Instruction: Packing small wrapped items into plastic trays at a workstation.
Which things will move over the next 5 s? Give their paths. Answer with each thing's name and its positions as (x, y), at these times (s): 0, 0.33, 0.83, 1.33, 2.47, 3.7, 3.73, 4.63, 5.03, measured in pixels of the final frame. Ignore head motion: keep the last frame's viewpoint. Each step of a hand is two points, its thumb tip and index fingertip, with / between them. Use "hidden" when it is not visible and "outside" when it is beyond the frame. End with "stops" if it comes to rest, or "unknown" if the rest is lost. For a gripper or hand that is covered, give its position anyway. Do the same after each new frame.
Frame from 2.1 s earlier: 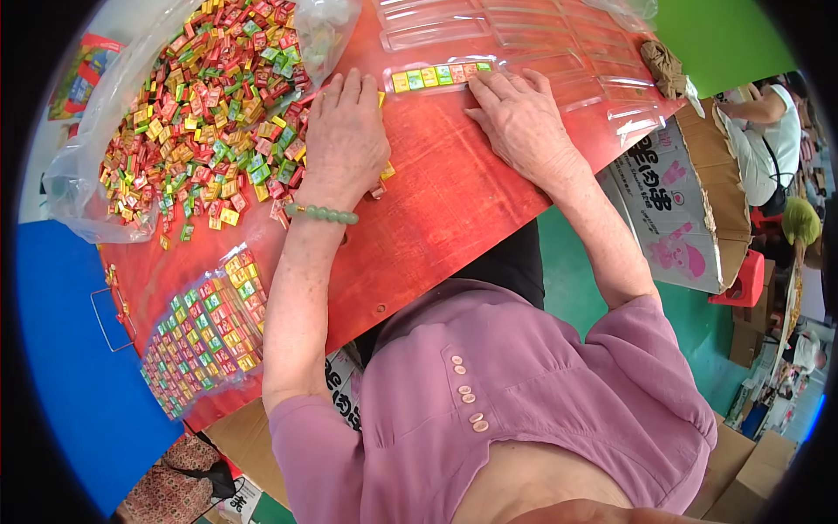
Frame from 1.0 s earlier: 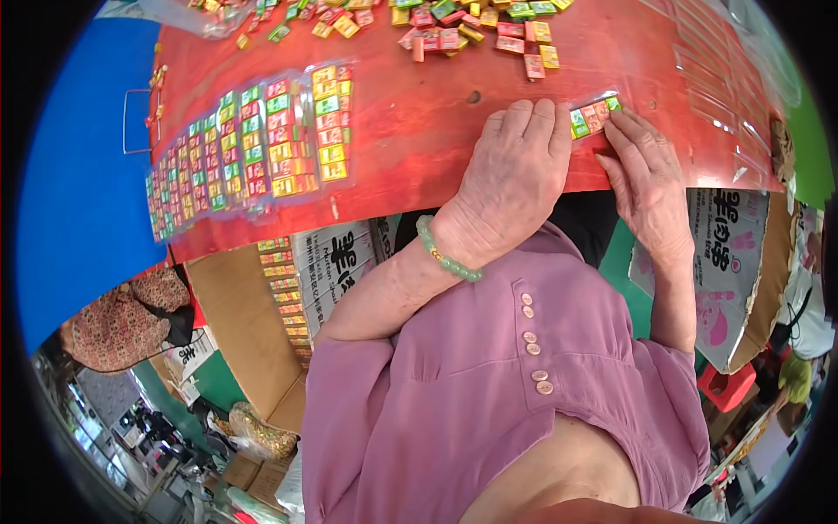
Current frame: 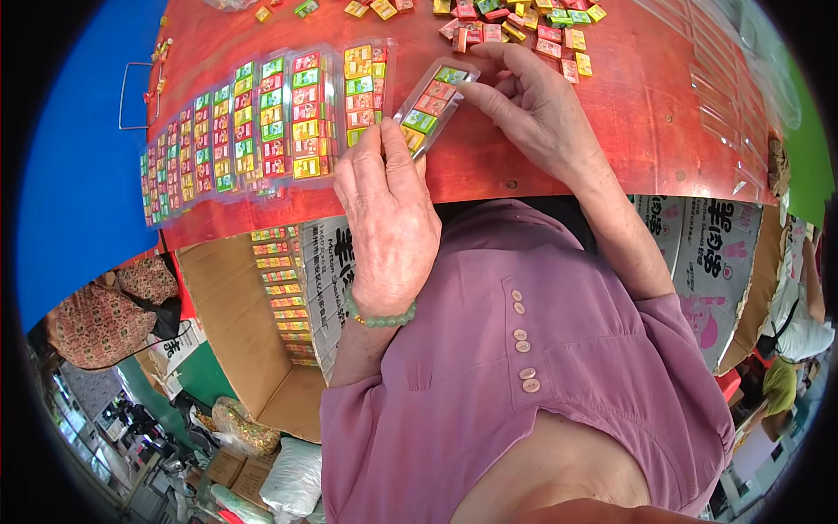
clear plastic tray of candies: (426, 111) (395, 105) (354, 111) (357, 104) (352, 120) stops
clear plastic tray: (663, 4) (663, 4) (663, 4) (663, 4) (614, 39) (658, 74) (658, 74) (686, 59) (673, 56)
yellow wrapped candy: hidden hidden hidden hidden hidden (598, 55) (598, 55) (581, 48) (581, 48)
left hand: (417, 167)/(389, 119) (415, 164)/(374, 117) (407, 178)/(377, 130) (401, 176)/(372, 129) (517, 179)/(526, 133) (575, 129)/(578, 70) (574, 130)/(579, 71) (545, 98)/(547, 59) (568, 86)/(570, 51)
right hand: (463, 89)/(468, 56) (411, 54)/(407, 40) (352, 62)/(357, 54) outside (626, 25)/(632, 21) (638, 97)/(646, 72) (638, 97)/(646, 73) (588, 71)/(585, 50) (596, 60)/(589, 38)

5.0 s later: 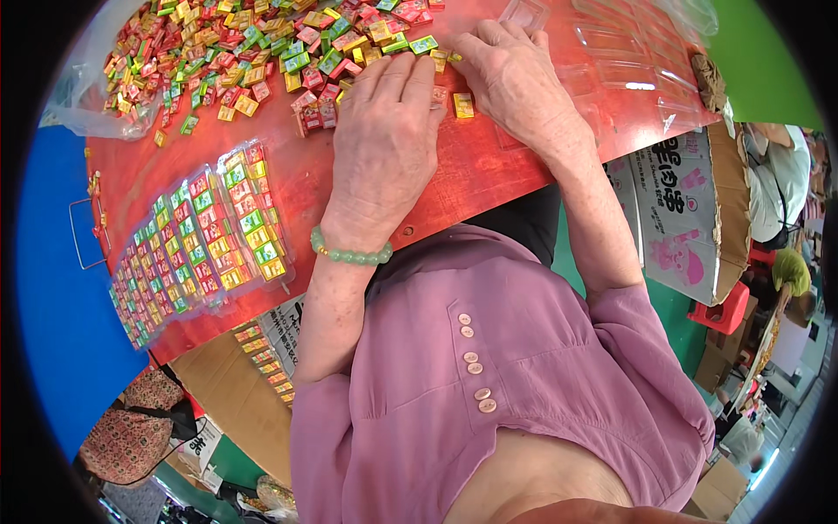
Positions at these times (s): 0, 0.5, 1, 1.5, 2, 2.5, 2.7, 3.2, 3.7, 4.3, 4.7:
green wrapped candy: (423, 45) (423, 45) (395, 54) (412, 107) (412, 107) (402, 121) (400, 122) (396, 122) (399, 132) (398, 132) (395, 102)
pink wrapped candy: hidden hidden hidden hidden hidden hidden (389, 154) (384, 151) (384, 151) (387, 146) (380, 113)
pink wrapped candy: (439, 98) (444, 98) (441, 141) stops
yellow wrapped candy: (437, 62) (442, 112) (442, 112) (442, 112) (442, 112) (433, 110) (429, 109) (419, 107) (416, 119) (416, 123) (416, 116)
left hand: (436, 107)/(425, 71) (437, 124)/(435, 92) (417, 131)/(412, 108) (402, 157)/(396, 130) (390, 161)/(390, 121) (388, 160)/(389, 123) (395, 165)/(378, 119) (383, 165)/(350, 125) (380, 171)/(357, 140) (381, 163)/(369, 140) (377, 152)/(365, 129)
right hand: (464, 63)/(450, 42) (465, 48)/(456, 32) (415, 67)/(411, 45) (402, 85)/(406, 74) (415, 95)/(405, 81) (412, 114)/(404, 91) (415, 109)/(405, 84) (421, 122)/(389, 98) (422, 131)/(390, 108) (404, 147)/(372, 125) (394, 123)/(387, 99)

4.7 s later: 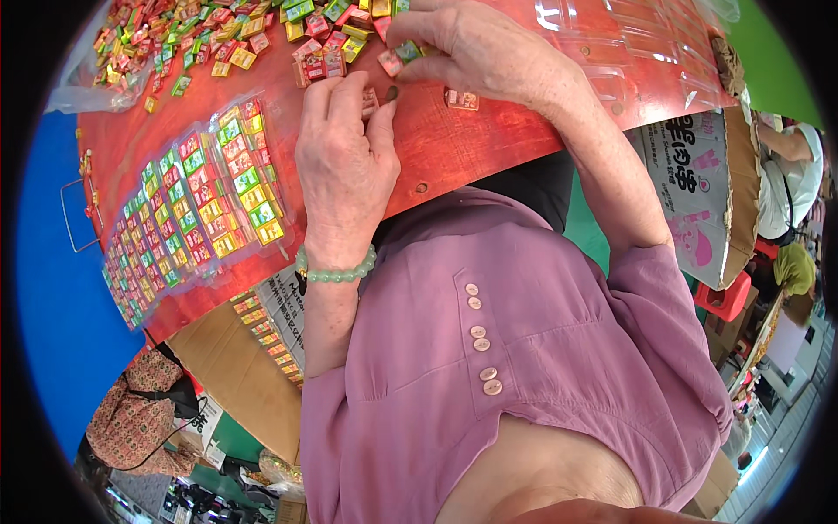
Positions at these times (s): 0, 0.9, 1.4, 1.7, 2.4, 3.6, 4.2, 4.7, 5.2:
green wrapped candy: (407, 51) (413, 55) (406, 77) (399, 93) stops
pink wrapped candy: (390, 63) (395, 68) (390, 90) (385, 105) stops
pink wrapped candy: (461, 98) (440, 109) (372, 107) (371, 118) (371, 121) stops
yellow wrapped candy: (431, 67) (430, 48) (422, 69) (416, 85) (416, 83) (422, 85) stops
yellow wrapped candy: hidden hidden hidden hidden (354, 46) (360, 40) (454, 51) (445, 74) (445, 74)
golden wrapped candy: hidden hidden hidden hidden hidden hidden hidden (449, 38) (466, 56)
left hand: (386, 105)/(374, 80) (446, 118)/(429, 106) (380, 118)/(358, 93) (381, 125)/(358, 94) (385, 131)/(359, 100) (394, 125)/(369, 98) (394, 125)/(370, 98) (392, 134)/(368, 104) (392, 133)/(367, 103)
right hand: (405, 74)/(398, 50) (415, 72)/(405, 50) (409, 99)/(381, 74) (406, 107)/(374, 83) (426, 100)/(393, 76) (365, 51)/(351, 24) (469, 64)/(446, 43) (463, 63)/(449, 49) (475, 63)/(465, 46)

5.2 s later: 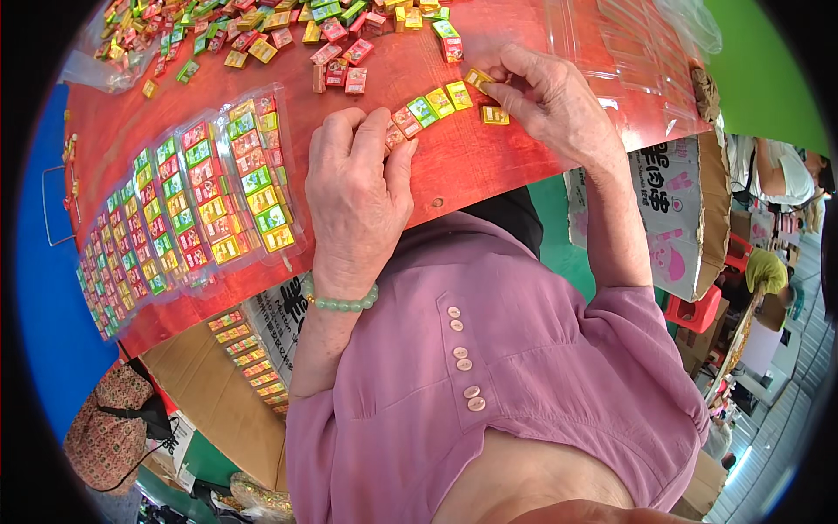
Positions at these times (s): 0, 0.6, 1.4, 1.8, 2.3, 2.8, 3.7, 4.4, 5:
clear plastic tray: hidden hidden hidden hidden (611, 122) (611, 122) (574, 129) (564, 133) (558, 130)
green wrapped candy: (423, 111) (423, 111) (420, 108) (419, 110) (437, 119) (592, 112) (568, 126) (567, 130) (561, 129)
pink wrapped candy: (407, 122) (407, 122) (406, 120) (406, 120) (428, 126) (585, 111) hidden (556, 128) (549, 126)
pink wrapped candy: (394, 135) (398, 132) (392, 133) (395, 130) (423, 134) hidden hidden hidden hidden
yellow wrapped candy: (440, 102) (440, 102) (436, 99) (435, 103) (448, 114) (599, 114) (574, 127) stops
yellow wrapped candy: (458, 96) (458, 96) (452, 94) (449, 98) (456, 113) (605, 115) (582, 127) (586, 136) (584, 136)
golden wrapped candy: (479, 80) (476, 86) (469, 87) (468, 91) hidden hidden (604, 130) (604, 137) (600, 139)
left hand: (404, 147)/(385, 115) (404, 140)/(388, 104) (395, 150)/(377, 106) (397, 143)/(384, 109) (399, 145)/(397, 114) (557, 122)/(560, 100) (546, 158)/(554, 109) (529, 162)/(535, 110) (521, 164)/(529, 107)
right hand: (487, 87)/(479, 70) (485, 97)/(465, 68) (472, 104)/(451, 68) (466, 109)/(449, 75) (474, 125)/(486, 107) (601, 133)/(606, 102) (595, 144)/(597, 114) (580, 157)/(596, 140) (568, 167)/(588, 137)

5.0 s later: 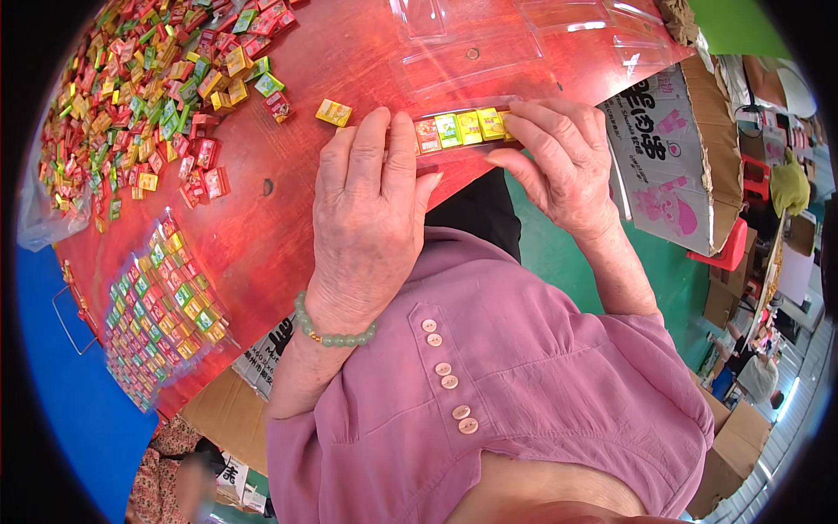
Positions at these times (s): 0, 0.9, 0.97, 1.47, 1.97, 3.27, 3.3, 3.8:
clear plastic tray: (448, 131) (450, 124) (453, 130) (460, 148) (212, 262) (186, 276) (186, 274) (175, 280)
green wrapped candy: (448, 130) (449, 123) (450, 132) (325, 190) (211, 264) (185, 275) (184, 274) (173, 280)
pink wrapped candy: (427, 135) hidden hidden hidden hidden hidden hidden (183, 293)
yellow wrapped candy: (469, 127) (467, 120) (471, 127) (465, 149) (209, 235) hidden hidden (164, 266)
yellow wrapped candy: (490, 123) (482, 118) (486, 125) (485, 143) (204, 211) hidden hidden (155, 253)
golden wrapped candy: (507, 123) hidden hidden hidden hidden hidden hidden (146, 242)
left hand: (423, 182)/(400, 118) (432, 181)/(412, 120) (435, 174)/(415, 116) (436, 192)/(418, 140) (265, 285)/(196, 277) (248, 300)/(200, 278) (247, 299)/(200, 278) (286, 259)/(229, 225)
right hand: (490, 163)/(503, 119) (495, 168)/(502, 99) (499, 167)/(502, 102) (537, 146)/(525, 98) (208, 172)/(196, 149) (158, 239)/(158, 219) (157, 240)/(157, 218) (254, 142)/(232, 109)

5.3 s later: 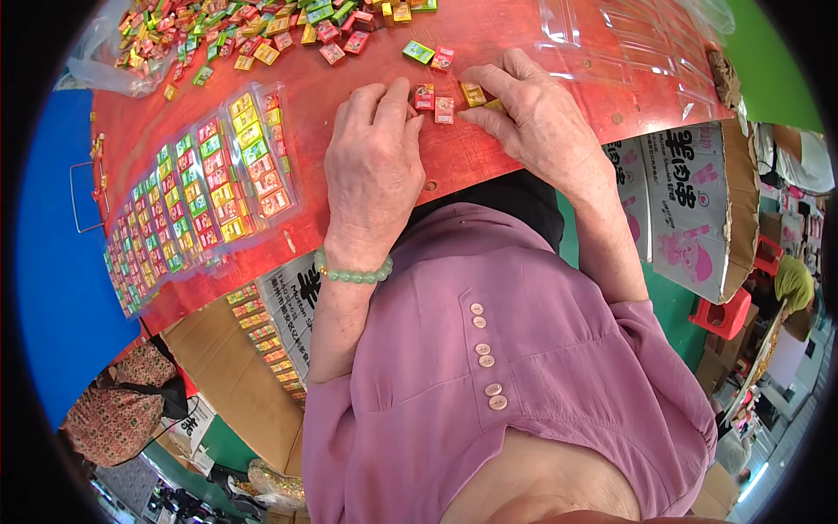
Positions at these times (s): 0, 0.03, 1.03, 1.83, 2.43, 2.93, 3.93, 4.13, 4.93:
yellow wrapped candy: (495, 106) (495, 106) hidden hidden (464, 114) stops
yellow wrapped candy: (473, 94) (472, 95) (471, 119) (460, 118) (451, 115) (451, 115) (451, 115) (451, 115) (453, 122)
green wrapped candy: (418, 52) (418, 52) (418, 52) (418, 52) (400, 52) (399, 78) (398, 133) (404, 139) (414, 133)
red wrapped candy: (443, 59) (443, 59) (443, 59) (443, 59) (443, 59) (443, 59) (484, 86) (492, 101) hidden
pink wrapped candy: (444, 110) (444, 110) (451, 122) (439, 121) (424, 128) (424, 128) (424, 128) (424, 128) (432, 128)
red wrapped candy: (424, 97) (424, 97) (429, 129) (425, 128) (417, 129) (395, 139) hidden hidden (401, 144)
pink wrapped candy: (411, 113) (411, 113) (412, 137) hidden hidden hidden hidden hidden (389, 159)
left hand: (413, 124)/(403, 85) (412, 122)/(404, 83) (424, 147)/(418, 113) (423, 145)/(416, 111) (417, 145)/(404, 112) (396, 153)/(380, 120) (408, 151)/(398, 114) (418, 161)/(403, 119) (422, 165)/(395, 103)
right hand: (471, 114)/(470, 76) (471, 115)/(469, 78) (460, 135)/(456, 101) (456, 137)/(448, 103) (420, 57)/(417, 38) (405, 115)/(407, 102) (492, 93)/(477, 63) (504, 115)/(479, 80) (461, 144)/(443, 103)

